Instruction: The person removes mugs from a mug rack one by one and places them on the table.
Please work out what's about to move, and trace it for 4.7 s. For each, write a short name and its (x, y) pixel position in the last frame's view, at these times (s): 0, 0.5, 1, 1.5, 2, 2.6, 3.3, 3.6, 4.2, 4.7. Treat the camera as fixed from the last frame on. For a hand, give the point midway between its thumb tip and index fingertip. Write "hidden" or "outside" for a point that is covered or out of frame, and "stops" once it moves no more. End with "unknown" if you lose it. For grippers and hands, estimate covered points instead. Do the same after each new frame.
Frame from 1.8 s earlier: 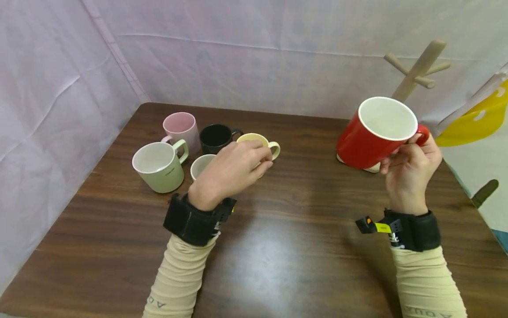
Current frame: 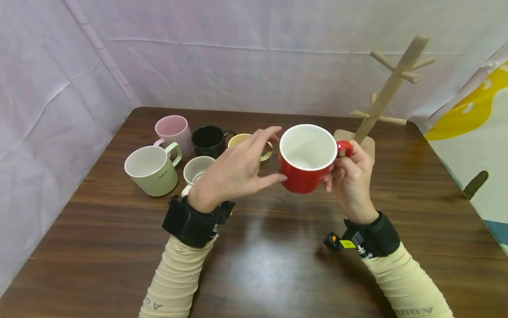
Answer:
red mug with white interior: (306, 158) (300, 162) (294, 166) (291, 170) (287, 170) (279, 166) (274, 165) (272, 166) (265, 169) (258, 172)
left hand: (281, 154) (286, 158) (292, 163) (292, 166) (289, 167) (282, 161) (275, 161) (275, 161) (268, 165) (261, 168)
right hand: (334, 157) (327, 160) (320, 164) (314, 166) (312, 164) (321, 154) (335, 143) (327, 149) (326, 153) (326, 153)

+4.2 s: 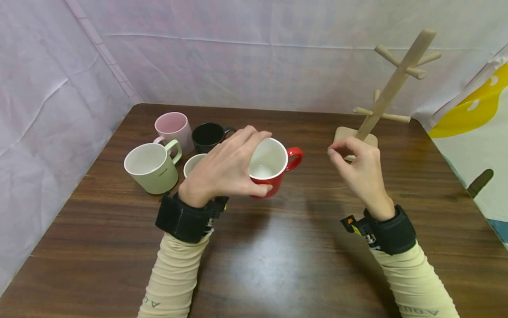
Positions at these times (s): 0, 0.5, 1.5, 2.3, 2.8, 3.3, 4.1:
red mug with white interior: (266, 167) (259, 170) (250, 174) (246, 179) (245, 180) (247, 180) (245, 176)
left hand: (269, 163) (262, 166) (251, 171) (248, 174) (246, 179) (249, 179) (247, 175)

